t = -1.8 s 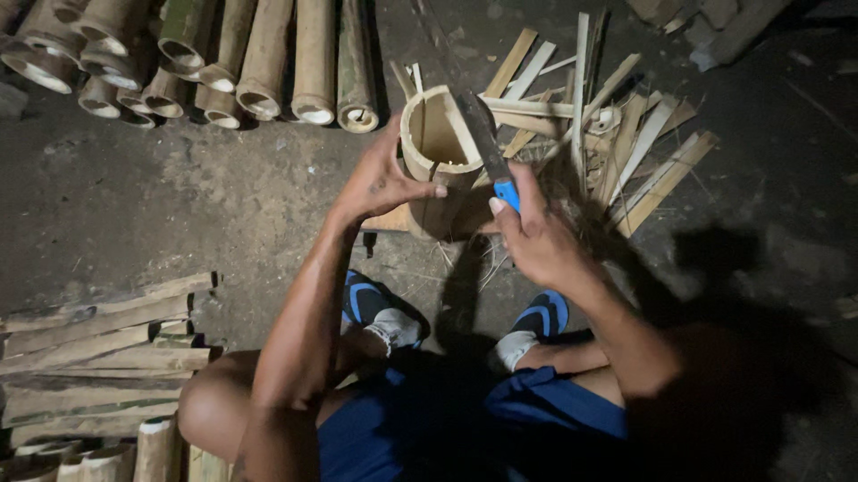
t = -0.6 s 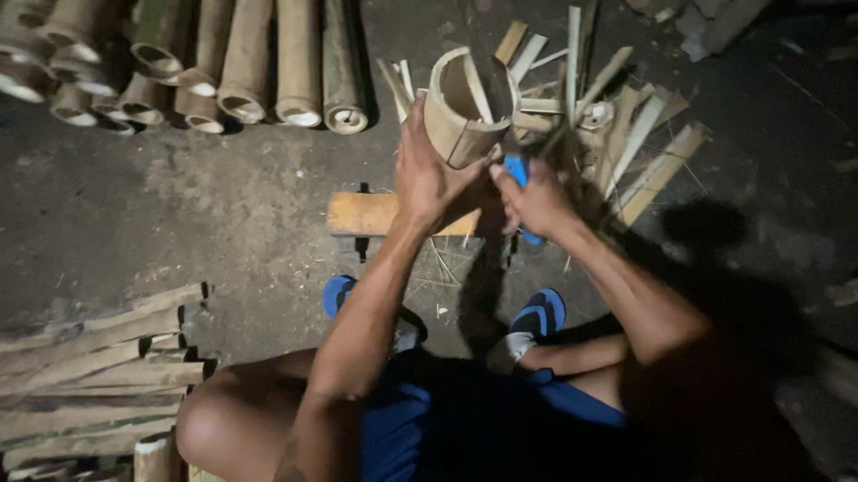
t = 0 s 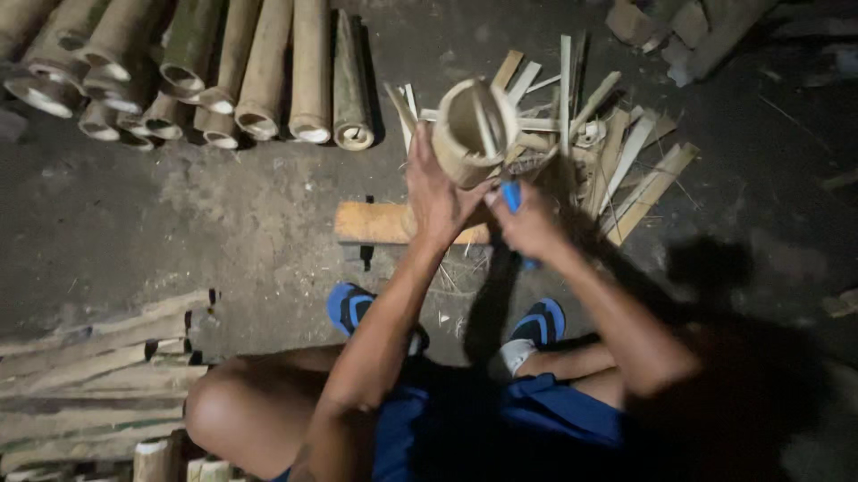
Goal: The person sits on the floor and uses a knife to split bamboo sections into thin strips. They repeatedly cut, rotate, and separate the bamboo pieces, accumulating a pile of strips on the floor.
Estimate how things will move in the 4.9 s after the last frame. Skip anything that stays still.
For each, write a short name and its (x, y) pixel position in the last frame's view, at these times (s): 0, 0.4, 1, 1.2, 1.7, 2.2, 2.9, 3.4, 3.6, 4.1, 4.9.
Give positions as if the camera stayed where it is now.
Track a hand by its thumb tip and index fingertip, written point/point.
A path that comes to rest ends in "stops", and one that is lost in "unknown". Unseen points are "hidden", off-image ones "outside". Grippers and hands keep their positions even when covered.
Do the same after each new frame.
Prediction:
knife with blue handle: (500, 161) (488, 156) (469, 160) (487, 152) (479, 144) (480, 139) (463, 135) (524, 132) (536, 123) (489, 174) (460, 182)
bamboo section with slit walls: (466, 154) (436, 170) (437, 177) (432, 161) (431, 155) (446, 138) (424, 145) (476, 139) (485, 127) (459, 165) (437, 179)
left hand: (495, 179)/(420, 128) (435, 212)/(408, 120) (437, 216)/(413, 123) (426, 213)/(391, 104) (437, 200)/(387, 122) (468, 165)/(406, 94) (447, 162)/(380, 92) (498, 162)/(442, 98) (501, 156)/(448, 98) (480, 193)/(407, 126) (445, 229)/(405, 139)
right hand: (494, 198)/(504, 199) (505, 218)/(513, 178) (489, 214)/(492, 175) (498, 206)/(501, 186) (490, 193)/(498, 163) (476, 184)/(483, 198) (468, 180)/(475, 175) (511, 175)/(518, 192) (531, 147)/(536, 151) (484, 226)/(492, 215) (478, 245)/(485, 201)

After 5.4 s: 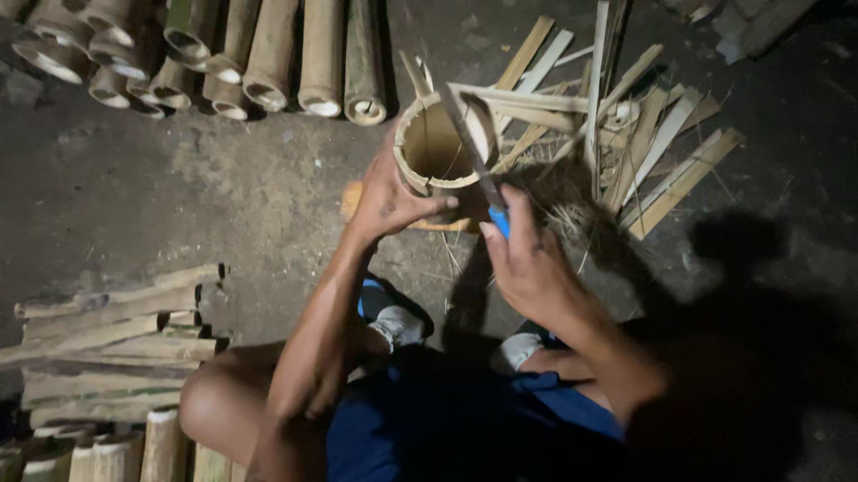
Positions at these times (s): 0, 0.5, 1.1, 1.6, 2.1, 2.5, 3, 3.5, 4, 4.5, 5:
knife with blue handle: (477, 163) (476, 130) (494, 142) (527, 171) (486, 166) (411, 158) stops
bamboo section with slit walls: (446, 154) (448, 137) (473, 120) (473, 106) (440, 120) (425, 147) (432, 153) (431, 144) (417, 150) (449, 156) (446, 134)
left hand: (461, 205)/(419, 104) (466, 180)/(409, 105) (485, 166)/(433, 85) (484, 146)/(428, 82) (461, 154)/(392, 93) (451, 82)/(440, 25) (469, 86)/(474, 56) (450, 59)/(446, 39) (433, 72)/(424, 45) (468, 67)/(477, 41) (451, 91)/(436, 88)
right hand: (488, 224)/(498, 185) (501, 181)/(512, 163) (493, 193)/(497, 197) (514, 194)/(521, 192) (485, 208)/(508, 179) (439, 141)/(468, 75) (455, 176)/(487, 161) (492, 219)/(523, 204) (494, 207)/(515, 188) (441, 148)/(468, 104) (463, 190)/(499, 173)

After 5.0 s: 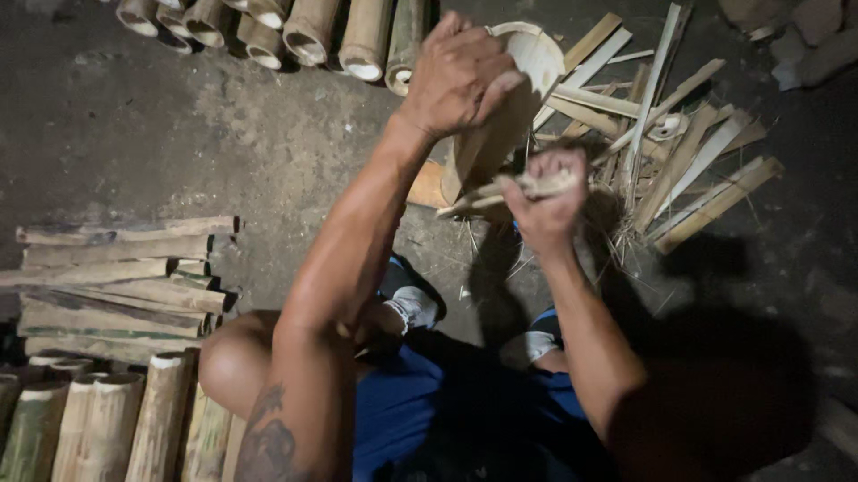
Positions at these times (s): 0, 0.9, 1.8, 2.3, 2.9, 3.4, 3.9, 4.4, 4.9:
bamboo section with slit walls: (496, 127) (449, 129) (483, 153) (476, 210) (507, 186) (500, 192) (515, 233) (514, 211) (501, 195)
left hand: (511, 84)/(494, 77) (501, 74)/(459, 87) (518, 80)/(497, 86) (398, 34)/(397, 30) (513, 130)/(495, 108) (521, 77)/(511, 82) (327, 14)/(331, 8) (451, 92)/(443, 75) (488, 73)/(494, 115)
right hand: (503, 188)/(543, 176) (505, 173)/(531, 158) (489, 152)/(527, 132) (552, 226)/(596, 205) (513, 174)/(544, 141) (504, 185)/(546, 173) (641, 225)/(677, 209) (546, 180)/(585, 154) (510, 166)/(543, 139)

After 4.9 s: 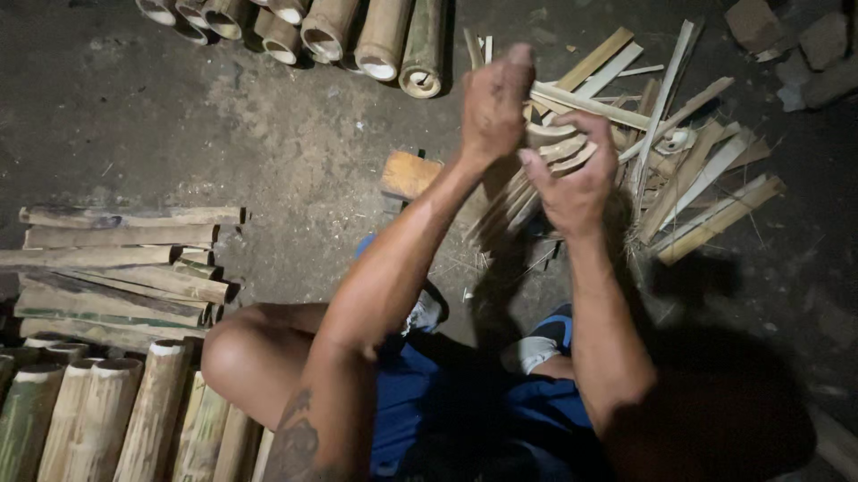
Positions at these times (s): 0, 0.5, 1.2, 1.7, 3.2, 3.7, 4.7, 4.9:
bamboo section with slit walls: (526, 181) (556, 237) (539, 173) (486, 156) (302, 244) (312, 251) stops
thick tan bamboo tube: (383, 40) (383, 40) (383, 40) (383, 40) (383, 40) (394, 3) (426, 57) (483, 103)
left hand: (515, 58)/(515, 103) (287, 24)/(306, 44) (403, 7)/(407, 9) (452, 137)/(445, 123) (377, 196)/(349, 164) (395, 84)/(386, 99) (423, 79)/(363, 54) (472, 148)/(415, 75)
right hand: (528, 155)/(565, 129) (621, 215)/(654, 197) (569, 143)/(607, 118) (504, 114)/(536, 79) (405, 185)/(404, 186) (419, 145)/(419, 149) (458, 214)/(504, 151) (465, 199)/(517, 153)

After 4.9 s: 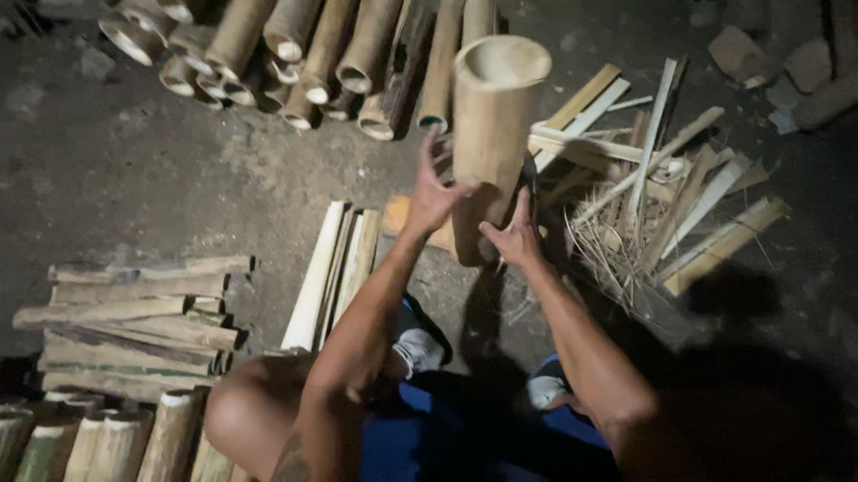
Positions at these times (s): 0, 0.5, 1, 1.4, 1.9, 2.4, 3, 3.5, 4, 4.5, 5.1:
knife with blue handle: hidden (551, 220) (530, 248) (594, 191) (536, 183) (685, 230) (547, 174) (614, 168) (675, 172) (581, 202) (545, 191)
thick tan bamboo tube: (491, 145) (495, 170) (501, 212) (506, 191) (517, 199) (544, 201) (548, 194) (577, 200) (618, 227) (539, 206) (546, 216)
left hand: (482, 184)/(430, 125) (501, 230)/(444, 154) (497, 258)/(444, 189) (485, 245)/(466, 157) (512, 256)/(481, 158) (536, 248)/(496, 153) (546, 251)/(500, 148) (593, 229)/(555, 155) (624, 264)/(602, 191) (526, 250)/(507, 146) (530, 263)/(507, 156)
right hand: (479, 230)/(526, 186) (546, 278)/(575, 246) (517, 259)/(539, 244) (587, 281)/(587, 255) (571, 290)/(579, 258) (641, 306)/(648, 293) (574, 257)/(587, 243) (611, 236)/(614, 256) (705, 247)/(699, 254) (617, 291)/(634, 247) (589, 288)/(597, 246)

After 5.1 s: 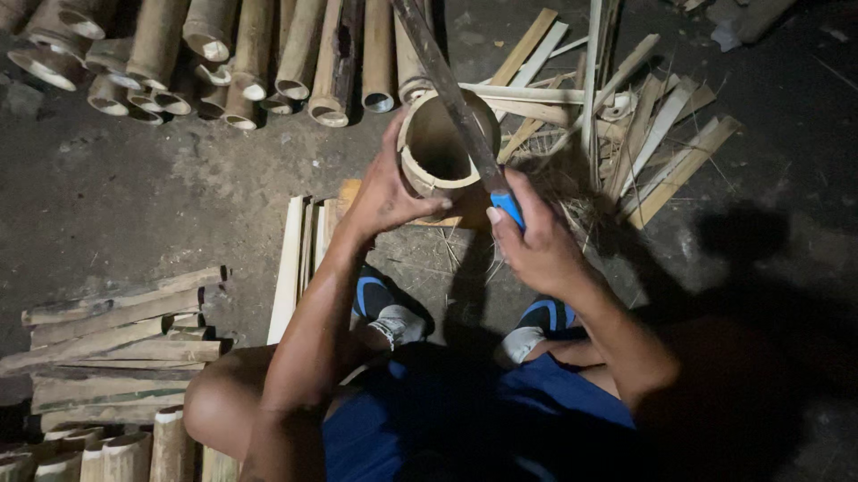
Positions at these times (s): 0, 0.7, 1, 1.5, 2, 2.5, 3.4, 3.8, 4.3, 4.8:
knife with blue handle: (472, 141) (462, 126) (499, 89) (509, 123) (528, 140) (484, 139) (506, 125) (496, 108) (519, 129) (521, 154)
thick tan bamboo tube: (446, 154) (433, 144) (427, 107) (464, 119) (484, 130) (451, 145) (448, 128) (446, 125) (475, 128) (491, 134)
left hand: (448, 205)/(402, 103) (447, 193)/(396, 109) (435, 184)/(367, 106) (484, 158)/(420, 87) (515, 171)/(445, 96) (449, 196)/(417, 107) (454, 191)/(397, 84) (448, 175)/(388, 102) (489, 167)/(426, 103) (511, 172)/(432, 104)
right hand: (495, 215)/(497, 173) (471, 176)/(495, 144) (487, 164)/(489, 153) (499, 173)/(509, 187) (519, 178)/(547, 153) (505, 206)/(508, 164) (508, 173)/(520, 151) (500, 178)/(515, 152) (511, 184)/(519, 200) (514, 211)/(525, 186)

